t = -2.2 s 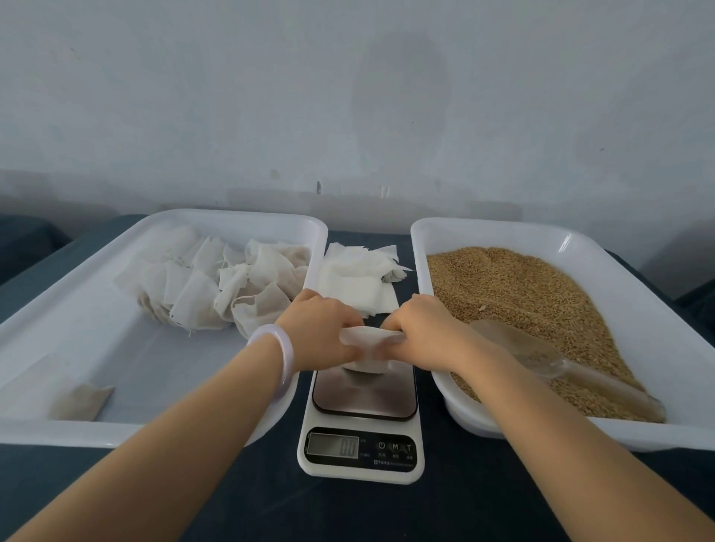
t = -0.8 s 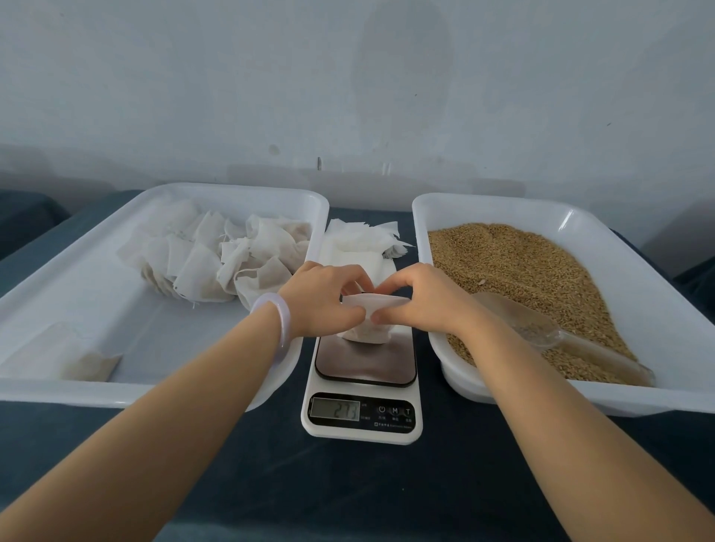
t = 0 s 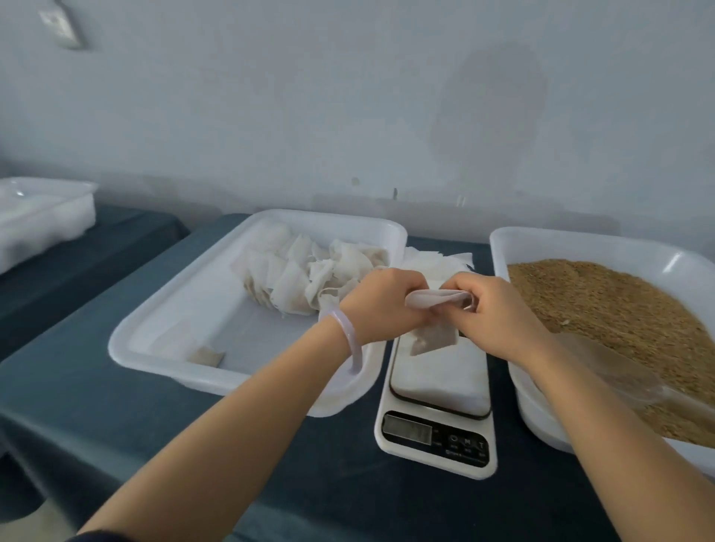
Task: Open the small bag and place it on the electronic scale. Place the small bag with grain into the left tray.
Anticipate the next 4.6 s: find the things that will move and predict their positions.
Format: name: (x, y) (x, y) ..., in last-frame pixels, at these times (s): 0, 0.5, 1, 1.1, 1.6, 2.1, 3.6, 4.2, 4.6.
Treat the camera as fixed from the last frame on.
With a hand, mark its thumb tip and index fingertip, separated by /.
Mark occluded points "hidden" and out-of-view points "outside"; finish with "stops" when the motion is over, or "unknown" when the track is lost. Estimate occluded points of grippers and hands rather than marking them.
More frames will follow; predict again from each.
small white mesh bag: (435, 320) (269, 321) hidden hidden hidden (195, 350) stops
left hand: (426, 305)/(416, 311) (253, 317)/(252, 316) (185, 345)/(183, 345) (169, 349)/(170, 349) (196, 320)/(199, 318) (332, 264)/(331, 257) (409, 303)/(396, 293) (435, 309)/(440, 299) (436, 260)/(444, 265)
right hand: (431, 297)/(431, 308) (245, 323)/(266, 308) (216, 360)/(213, 368) (214, 364)/(212, 366) (218, 352)/(224, 373) (360, 278)/(355, 271) (557, 354)/(564, 348) (590, 341)/(587, 335) (566, 326)/(564, 322)

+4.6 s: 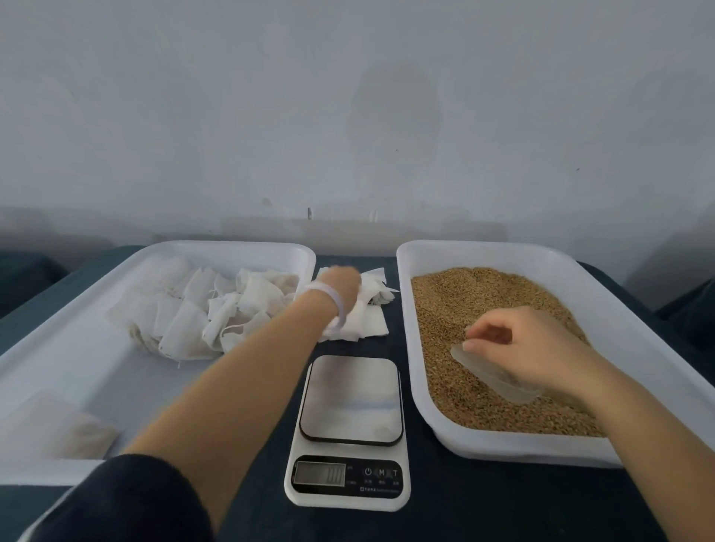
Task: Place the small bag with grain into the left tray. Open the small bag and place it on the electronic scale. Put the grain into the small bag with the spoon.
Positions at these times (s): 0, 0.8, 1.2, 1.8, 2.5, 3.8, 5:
small white mesh bag: (344, 313) (361, 317) (366, 341) (380, 344) (380, 358) (366, 344) (457, 325)
clear plastic scoop: (520, 382) (520, 382) (520, 382) (520, 382) hidden (531, 368) (612, 321)
left hand: (342, 283)/(351, 287) (355, 305)/(356, 306) (381, 322)/(384, 333) (387, 349)/(385, 351) (394, 391)/(391, 383) (387, 349)/(390, 343) (466, 316)/(452, 342)
right hand: (457, 339)/(456, 335) (370, 345)/(373, 317) (388, 321)/(386, 310) (396, 325)/(395, 337) (423, 344)/(401, 342) (546, 366)/(534, 350) (653, 323)/(634, 305)

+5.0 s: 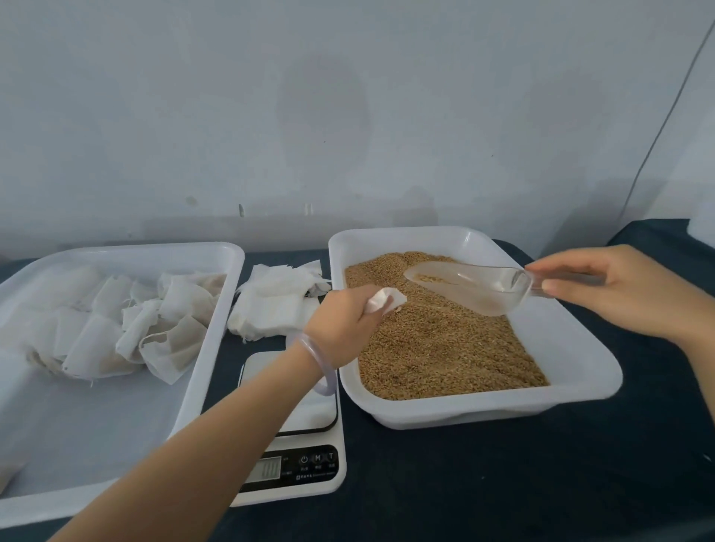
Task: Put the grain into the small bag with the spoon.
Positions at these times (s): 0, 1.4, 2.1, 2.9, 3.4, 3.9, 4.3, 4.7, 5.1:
small white mesh bag: (380, 306) (400, 333) (390, 325) (397, 329) (396, 328) (387, 325) (392, 325) (397, 329) (397, 328)
clear plastic scoop: (505, 286) (478, 275) (503, 318) (496, 277) (462, 258) (464, 347) (491, 314) (471, 271) (466, 267)
left hand: (387, 296)/(377, 322) (439, 329)/(410, 308) (416, 315)/(394, 300) (411, 330)/(398, 308) (410, 324)/(397, 307) (403, 318)/(392, 307) (409, 323)/(393, 308) (414, 328)/(400, 312) (411, 331)/(400, 314)
right hand: (538, 285)/(521, 270) (495, 254)/(475, 239) (515, 297)/(499, 285) (527, 269)/(514, 254) (498, 230)/(476, 216) (471, 331)/(456, 319) (512, 305)/(502, 292) (501, 249)/(481, 236) (498, 247)/(478, 232)

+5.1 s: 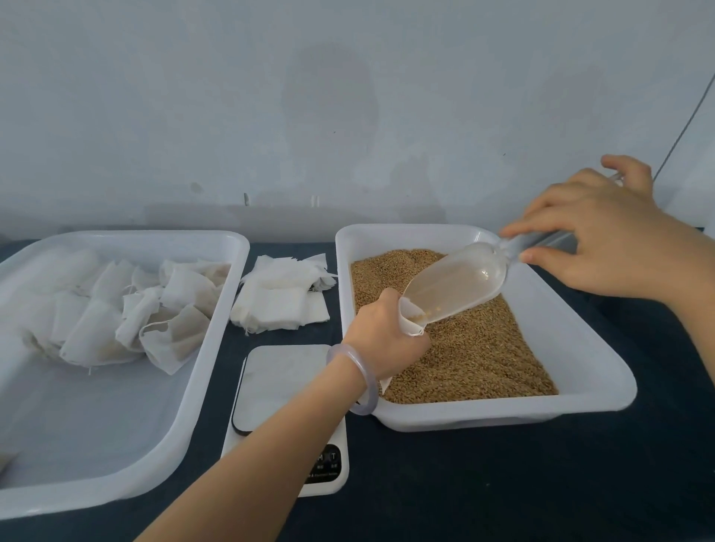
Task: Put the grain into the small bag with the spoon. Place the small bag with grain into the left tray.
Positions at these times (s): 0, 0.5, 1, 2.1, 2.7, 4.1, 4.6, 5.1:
small white mesh bag: (406, 327) (398, 329) (387, 328) (291, 354) (294, 366) (293, 357) (293, 356) (291, 341)
clear plastic scoop: (483, 268) (497, 321) (452, 356) stops
left hand: (420, 331)/(410, 313) (413, 306)/(408, 312) (405, 290)/(424, 307) (284, 352)/(273, 357) (271, 351)/(271, 359) (287, 355)/(286, 346) (288, 356)/(284, 350) (280, 316)/(275, 334)
right hand: (518, 248)/(496, 232) (512, 312)/(505, 297) (452, 329)/(444, 306) (293, 348)/(319, 352) (285, 357)/(311, 366) (276, 378)/(313, 351) (276, 378)/(316, 351) (271, 369)/(293, 336)

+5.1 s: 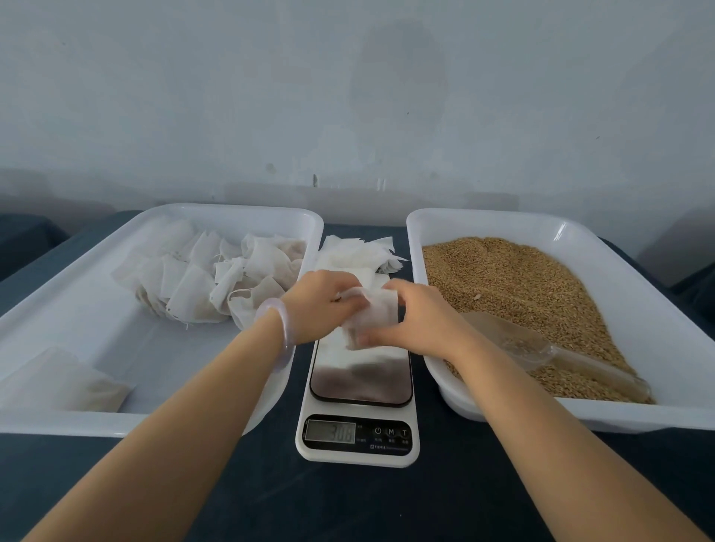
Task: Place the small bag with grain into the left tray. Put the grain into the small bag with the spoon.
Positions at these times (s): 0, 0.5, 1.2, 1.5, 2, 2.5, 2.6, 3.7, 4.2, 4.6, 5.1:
small white mesh bag: (370, 316) (462, 266) (486, 292) (484, 291) (484, 294) (485, 302) (484, 299) (488, 284) (377, 305) (359, 334) (364, 338)
left hand: (359, 292)/(355, 309) (370, 287)/(368, 280) (368, 294)/(369, 293) (367, 295)/(370, 293) (368, 295)/(370, 294) (368, 297)/(372, 296) (368, 297)/(372, 296) (370, 298)/(372, 296) (381, 298)/(366, 311) (361, 322)/(335, 328) (356, 322)/(334, 335)
right hand: (351, 341)/(371, 312) (447, 285)/(451, 271) (472, 303)/(485, 308) (472, 306)/(485, 306) (476, 307)/(490, 310) (473, 312)/(486, 313) (473, 311)/(488, 313) (466, 282)/(474, 267) (366, 312)/(384, 323) (373, 319)/(386, 330) (375, 328)/(395, 340)

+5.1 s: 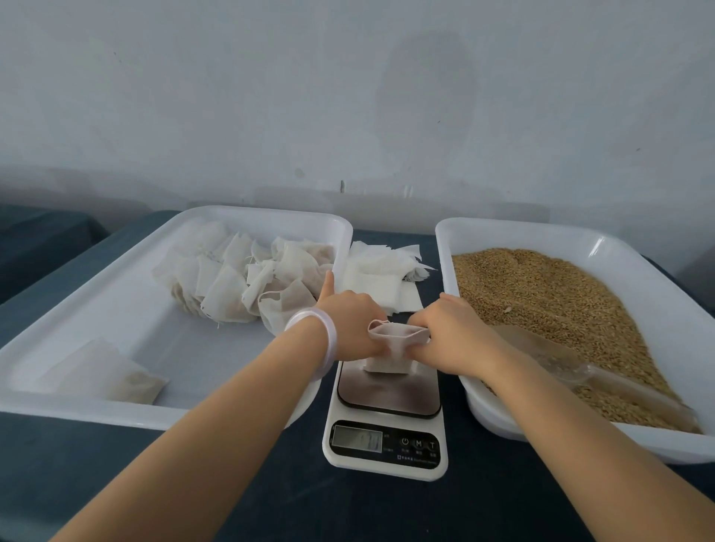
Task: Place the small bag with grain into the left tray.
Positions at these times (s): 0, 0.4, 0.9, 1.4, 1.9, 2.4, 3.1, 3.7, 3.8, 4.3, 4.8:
left hand: (385, 330)/(363, 342) (394, 334)/(371, 344) (394, 335)/(396, 327) (388, 337)/(399, 314) (387, 339)/(398, 315) (387, 340)/(399, 316) (386, 344)/(386, 335) (389, 340)/(405, 304) (388, 339)/(405, 305) (389, 342)/(404, 307) (399, 327)/(405, 313)
right hand: (404, 337)/(425, 350) (400, 337)/(420, 349) (385, 344)/(409, 336) (406, 342)/(403, 326) (402, 346)/(401, 321) (404, 347)/(406, 326) (396, 339)/(419, 348) (394, 345)/(399, 321) (394, 344)/(399, 321) (391, 349)/(401, 328) (398, 322)/(406, 329)

